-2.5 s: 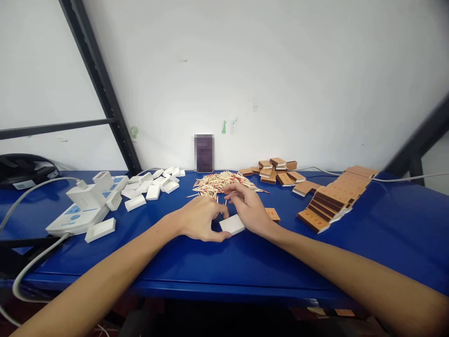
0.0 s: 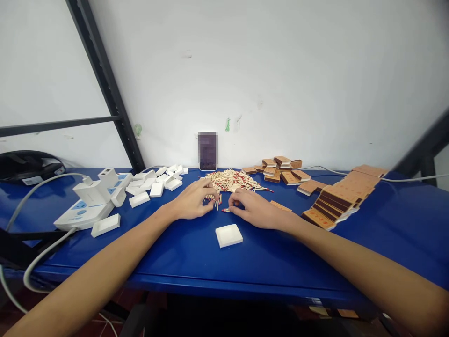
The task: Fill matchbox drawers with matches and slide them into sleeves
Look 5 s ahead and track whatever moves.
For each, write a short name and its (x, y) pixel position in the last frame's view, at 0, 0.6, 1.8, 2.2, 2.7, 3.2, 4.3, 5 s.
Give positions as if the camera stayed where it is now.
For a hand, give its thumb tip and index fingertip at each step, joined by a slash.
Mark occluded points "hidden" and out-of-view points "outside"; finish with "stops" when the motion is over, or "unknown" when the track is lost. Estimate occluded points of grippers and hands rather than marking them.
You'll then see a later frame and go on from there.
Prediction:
right hand: (230, 206)/(233, 211) (228, 206)/(222, 201) (231, 204)/(222, 204) (230, 204)/(221, 204) (231, 205)/(230, 209) (230, 207)/(226, 205) (232, 210)/(223, 206) (233, 211)/(224, 210)

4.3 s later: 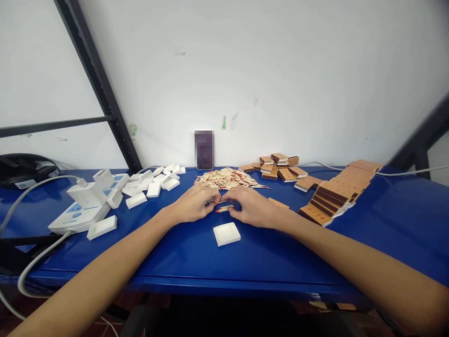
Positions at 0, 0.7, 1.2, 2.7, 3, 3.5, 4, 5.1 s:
left hand: (214, 203)/(215, 207) (214, 204)/(220, 207) (212, 201)/(214, 206) (213, 203)/(213, 206) (213, 202)/(212, 205) (212, 203)/(212, 204) (215, 202)/(218, 206) (207, 197)/(213, 196)
right hand: (230, 209)/(221, 205) (231, 210)/(221, 209) (229, 211)/(223, 213) (228, 209)/(221, 209) (230, 202)/(220, 204) (225, 206)/(218, 208) (233, 198)/(223, 199) (230, 211)/(223, 210)

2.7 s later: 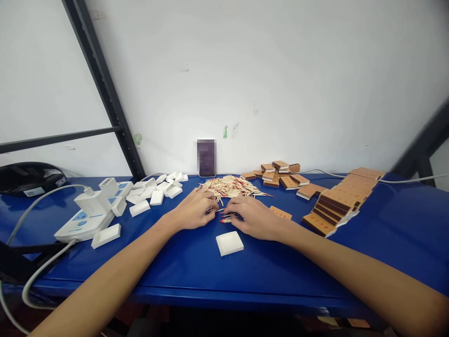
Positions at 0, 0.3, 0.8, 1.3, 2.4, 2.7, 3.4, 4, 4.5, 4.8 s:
left hand: (216, 211)/(216, 214) (216, 210)/(215, 213) (215, 211)/(215, 212) (218, 211)/(221, 214) (210, 205)/(216, 204) (213, 209)/(212, 209) (213, 209)/(216, 214) (212, 213)/(216, 220) (211, 212)/(208, 214) (213, 208)/(210, 211)
right hand: (231, 217)/(224, 218) (233, 211)/(223, 212) (228, 215)/(221, 216) (235, 206)/(226, 207) (233, 219)/(226, 218) (234, 212)/(225, 210) (232, 210)/(228, 213) (233, 210)/(229, 212) (233, 213)/(231, 217) (232, 215)/(231, 218)

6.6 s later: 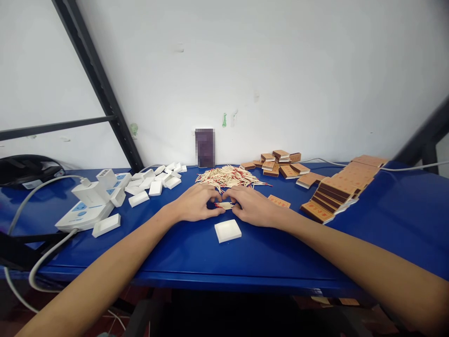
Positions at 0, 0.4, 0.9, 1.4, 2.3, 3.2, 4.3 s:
white matchbox drawer: (228, 230) (228, 230) (228, 230) (228, 230) (228, 230) (227, 215) (226, 215)
left hand: (224, 210)/(220, 205) (219, 207)/(220, 206) (223, 206)/(218, 205) (223, 205)/(217, 207) (219, 208)/(215, 210) (223, 224)/(219, 215) (224, 215)/(216, 215)
right hand: (234, 205)/(226, 202) (228, 206)/(223, 203) (225, 205)/(225, 206) (226, 205)/(226, 206) (227, 208)/(229, 209) (231, 215)/(237, 217) (226, 215)/(221, 214)

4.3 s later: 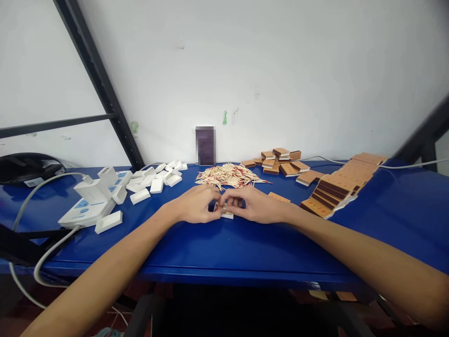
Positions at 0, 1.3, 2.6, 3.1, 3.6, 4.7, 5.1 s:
few red-tipped matches: hidden hidden hidden hidden (207, 192) (216, 197) (218, 195)
left hand: (225, 212)/(217, 212) (221, 217)/(223, 212) (223, 200)/(221, 201) (202, 189)/(205, 189) (200, 193)/(209, 192) (205, 198)/(216, 203) (205, 199)/(216, 204)
right hand: (227, 211)/(222, 211) (232, 208)/(229, 208) (233, 194)/(230, 194) (233, 197)/(225, 196) (233, 197)/(225, 196) (233, 198)/(217, 194) (235, 198)/(221, 194)

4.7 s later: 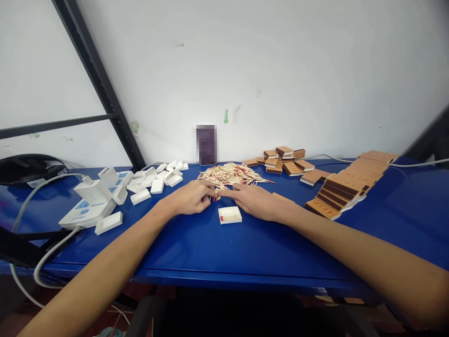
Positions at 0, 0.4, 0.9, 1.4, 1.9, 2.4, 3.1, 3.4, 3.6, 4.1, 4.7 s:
few red-tipped matches: (217, 197) (219, 195) (221, 196) (221, 199) (220, 199) (222, 197) (224, 197) (226, 198) (227, 200) stops
left hand: (206, 198)/(217, 203) (206, 199)/(217, 204) (208, 201)/(219, 207) (215, 200)/(218, 196) (218, 201)/(220, 198) (219, 198)/(221, 198) (219, 199)/(221, 201) (217, 201)/(223, 203) (216, 203)/(227, 204) (213, 199)/(220, 200) (208, 206)/(214, 209)
right hand: (235, 198)/(218, 194) (237, 198)/(223, 194) (236, 196)/(228, 190) (232, 198)/(224, 195) (230, 200)/(222, 200) (229, 200)/(221, 200) (236, 200)/(231, 204) (235, 201)/(234, 205) (237, 202)/(233, 205) (233, 200)/(226, 202) (236, 202)/(225, 204)

